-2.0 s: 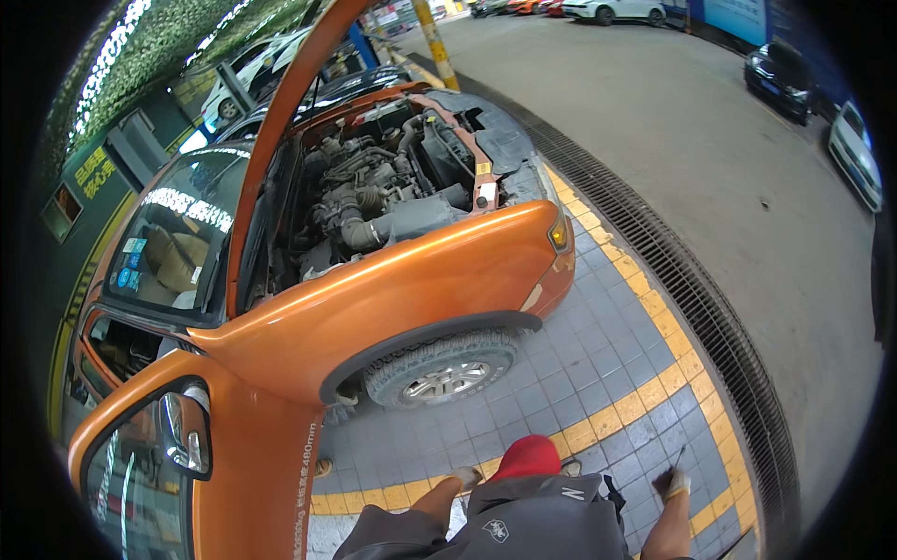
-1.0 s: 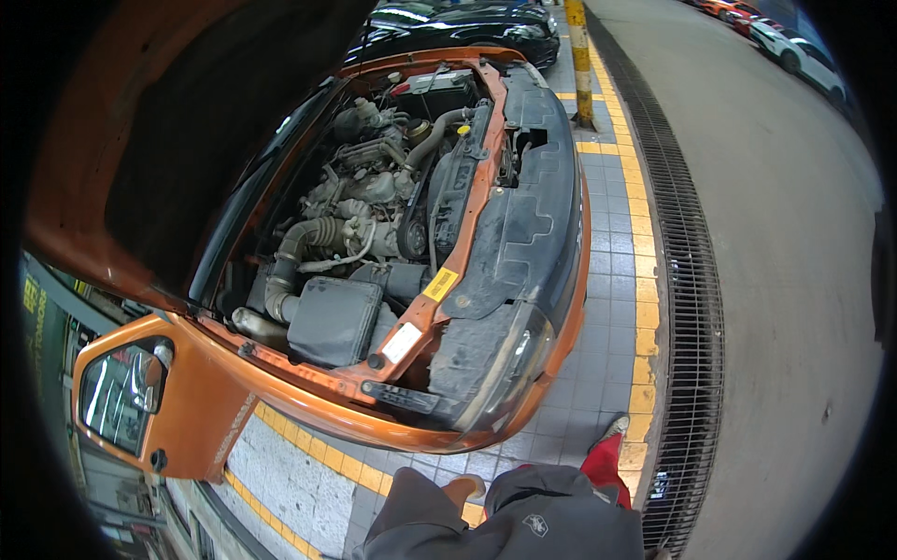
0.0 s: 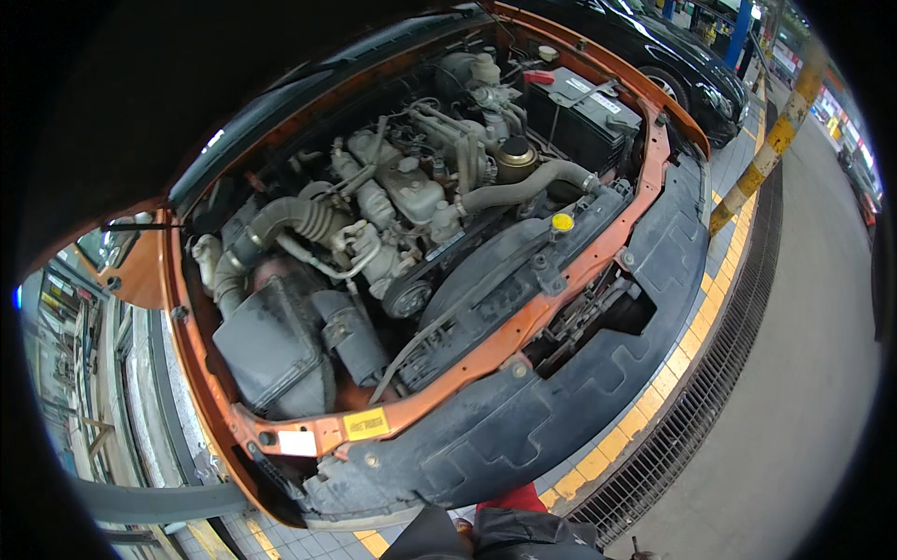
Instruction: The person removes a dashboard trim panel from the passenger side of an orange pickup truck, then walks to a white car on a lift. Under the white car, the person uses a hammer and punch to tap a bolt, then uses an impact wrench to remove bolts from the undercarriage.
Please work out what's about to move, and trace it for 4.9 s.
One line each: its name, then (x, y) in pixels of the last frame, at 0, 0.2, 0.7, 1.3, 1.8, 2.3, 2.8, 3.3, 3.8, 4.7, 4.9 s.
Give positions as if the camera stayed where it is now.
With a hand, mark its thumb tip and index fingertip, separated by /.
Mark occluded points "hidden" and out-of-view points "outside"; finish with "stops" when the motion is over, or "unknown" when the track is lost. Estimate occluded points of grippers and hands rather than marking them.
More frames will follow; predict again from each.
long metal bolt: (635, 545) (668, 503) (734, 495) (794, 320) (763, 404) (807, 340) (844, 211) (847, 189) (838, 164) (824, 132) (820, 127)
left hand: (469, 520)/(466, 518) (478, 509)/(475, 508) (512, 520)/(509, 521) (625, 417)/(616, 416) (725, 274)/(715, 273) (765, 253)/(758, 253) (775, 225)/(771, 226) (799, 191)/(796, 192) (797, 182)/(793, 184) (808, 132)/(807, 132) (814, 123)/(814, 122)
right hand: (637, 546)/(632, 550) (667, 515)/(665, 518) (735, 498)/(733, 502) (798, 325)/(793, 326) (762, 405)/(762, 403) (807, 342)/(805, 341) (846, 216)/(842, 212) (848, 191)/(844, 188) (839, 164)/(837, 165) (826, 134)/(824, 133) (821, 129)/(820, 128)

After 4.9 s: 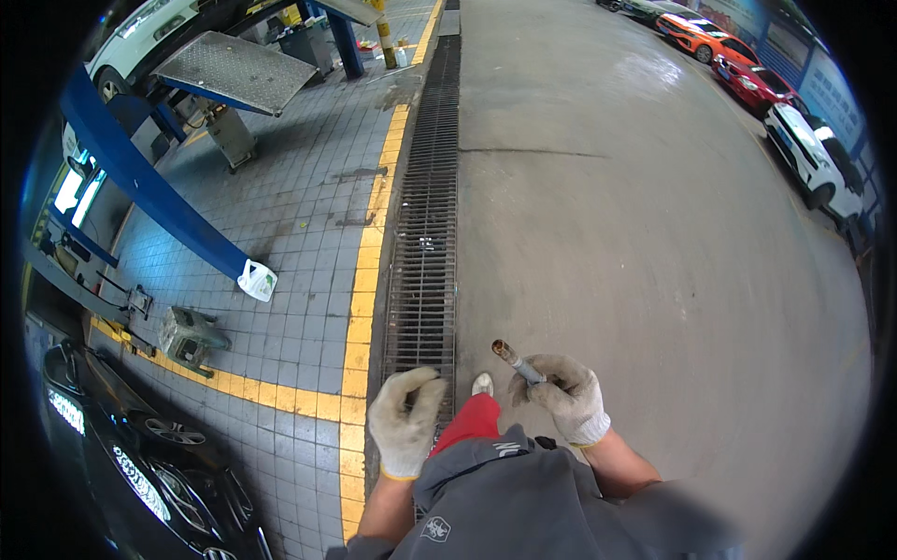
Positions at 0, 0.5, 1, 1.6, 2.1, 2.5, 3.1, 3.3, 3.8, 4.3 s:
long metal bolt: (516, 361) (515, 103) (495, 41) (506, 15) outside outside outside outside outside outside
left hand: (436, 389)/(428, 378) (503, 93)/(496, 84) (482, 35)/(480, 36) (472, 15)/(472, 16) (458, 81)/(457, 85) (446, 40)/(445, 44) (444, 27)/(442, 32) (441, 34)/(439, 38) (410, 8)/(408, 12) (402, 17)/(402, 21)
right hand: (535, 390)/(522, 367) (523, 124)/(520, 116) (503, 49)/(499, 47) (509, 15)/(508, 17) outside outside outside outside outside outside

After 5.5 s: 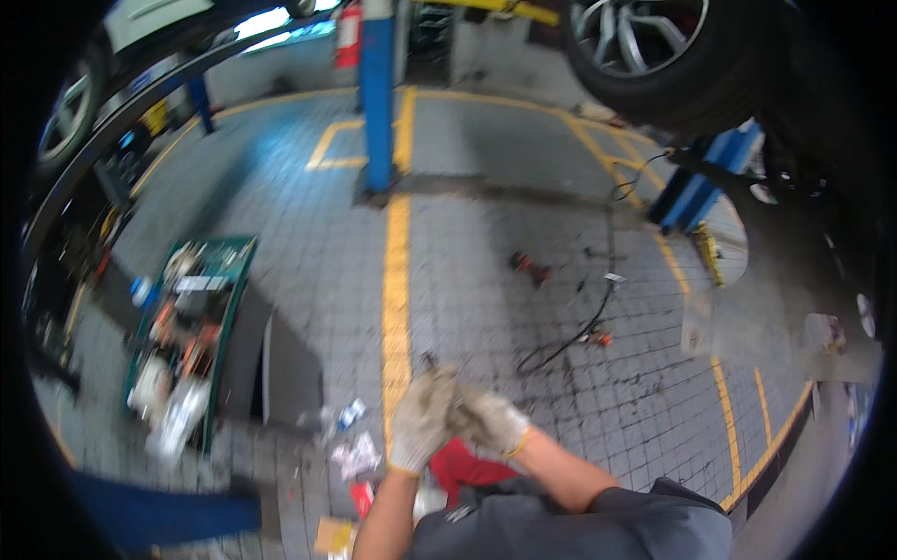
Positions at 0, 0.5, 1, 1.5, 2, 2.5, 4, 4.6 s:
long metal bolt: (430, 364) (417, 221) (451, 195) (556, 181) (668, 184) (695, 148) (748, 109) (750, 105)
left hand: (448, 385)/(445, 370) (429, 225)/(426, 225) (455, 194)/(458, 198) (538, 175)/(541, 180) (514, 188)/(506, 191) (580, 165)/(575, 165) (670, 240)/(668, 242) (734, 200)/(738, 206)
right hand: (464, 384)/(440, 397) (432, 232)/(425, 236) (462, 199)/(458, 203) (555, 181)/(551, 185) (647, 182)/(650, 188) (682, 147)/(688, 148) (741, 116)/(746, 119) (747, 112)/(750, 109)

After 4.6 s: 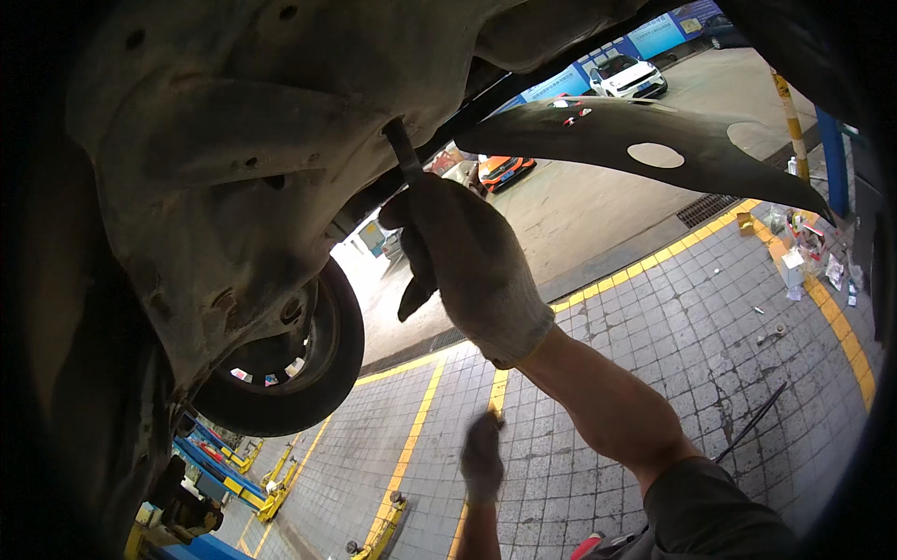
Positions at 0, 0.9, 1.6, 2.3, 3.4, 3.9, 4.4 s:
long metal bolt: (404, 150) (406, 174) (413, 142) (399, 151) hidden (586, 528) (593, 557)
left hand: (492, 436)/(492, 422) (469, 253)/(431, 205) (475, 232)/(421, 181) (406, 224)/(416, 173) (521, 344)/(507, 315) (583, 528)/(584, 536) (592, 554)/outside
right hand: (403, 214)/(403, 179) (427, 258)/(428, 186) (429, 236)/(435, 168) (414, 240)/(411, 183) (527, 359)/(523, 334) (658, 554)/(653, 558) (692, 543)/(680, 545)

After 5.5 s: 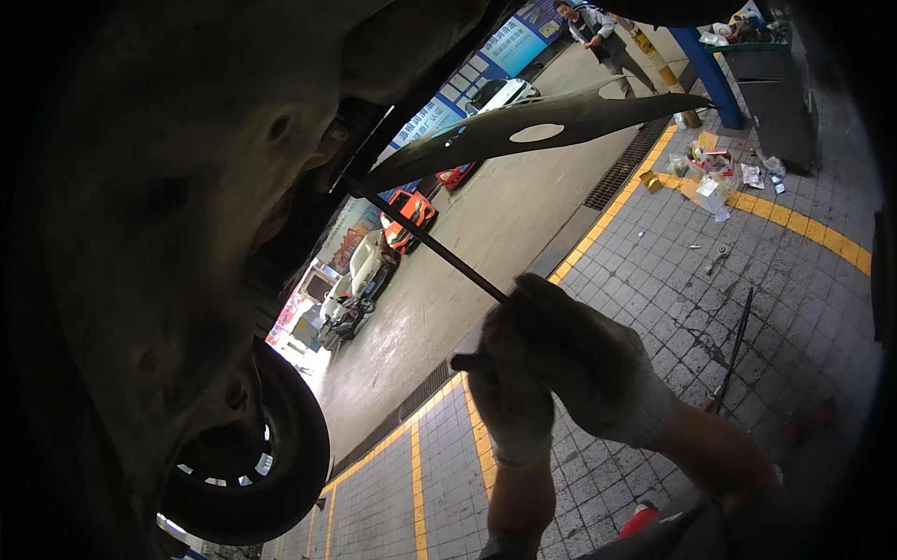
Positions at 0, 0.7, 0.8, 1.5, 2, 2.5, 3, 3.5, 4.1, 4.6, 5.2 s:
long metal bolt: (471, 363) (433, 259) (443, 241) (481, 189) (477, 192) (471, 239) (497, 390) (481, 381) (332, 145) (289, 129) (291, 132)
black-handled screwdriver: (469, 273) (441, 162) (450, 149) (463, 126) (458, 124) (463, 164) (502, 367) (458, 369) (491, 434) (522, 452) (538, 445)
left hand: (497, 338)/(516, 304) (453, 239)/(484, 213) (465, 227)/(495, 191) (534, 193)/(527, 148) (533, 184)/(514, 143) (520, 260)/(516, 209) (512, 372)/(523, 355) (474, 386)/(488, 361) (480, 445)/(498, 423) (514, 455)/(531, 444) (532, 447)/(547, 437)
right hand: (541, 360)/(529, 284) (487, 247)/(465, 175) (500, 229)/(475, 164) (552, 197)/(477, 138) (549, 182)/(476, 137) (556, 270)/(510, 204) (565, 412)/(540, 383) (525, 398)/(509, 366) (378, 221)/(368, 186) (313, 178)/(289, 143) (318, 161)/(298, 168)

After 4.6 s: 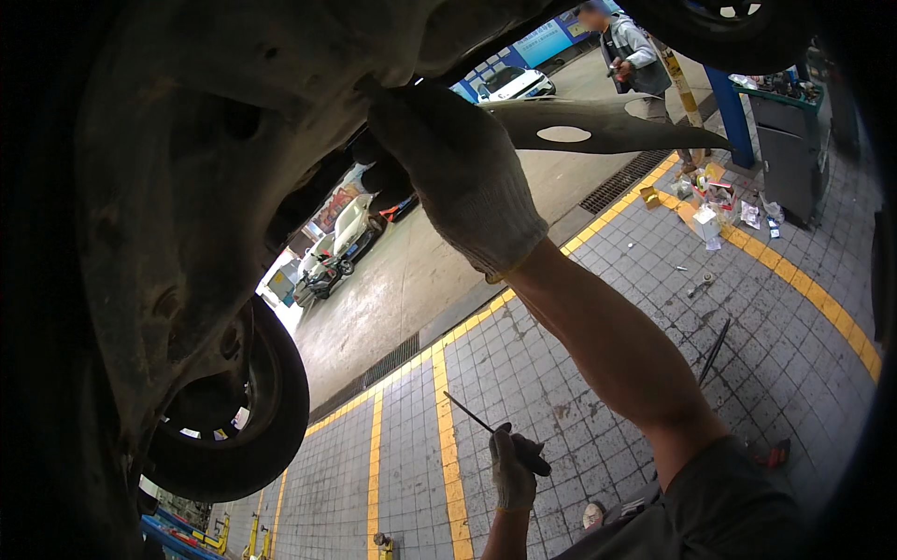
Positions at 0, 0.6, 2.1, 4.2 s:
black-handled screwdriver: (495, 433) (511, 427) (499, 461) (579, 484)
left hand: (495, 433)/(509, 425) (511, 427)/(525, 421) (501, 459)/(514, 452) (579, 472)/(582, 470)
right hand: (385, 142)/(372, 103) (390, 125)/(362, 127) (381, 135)/(375, 85) (581, 260)/(585, 244)

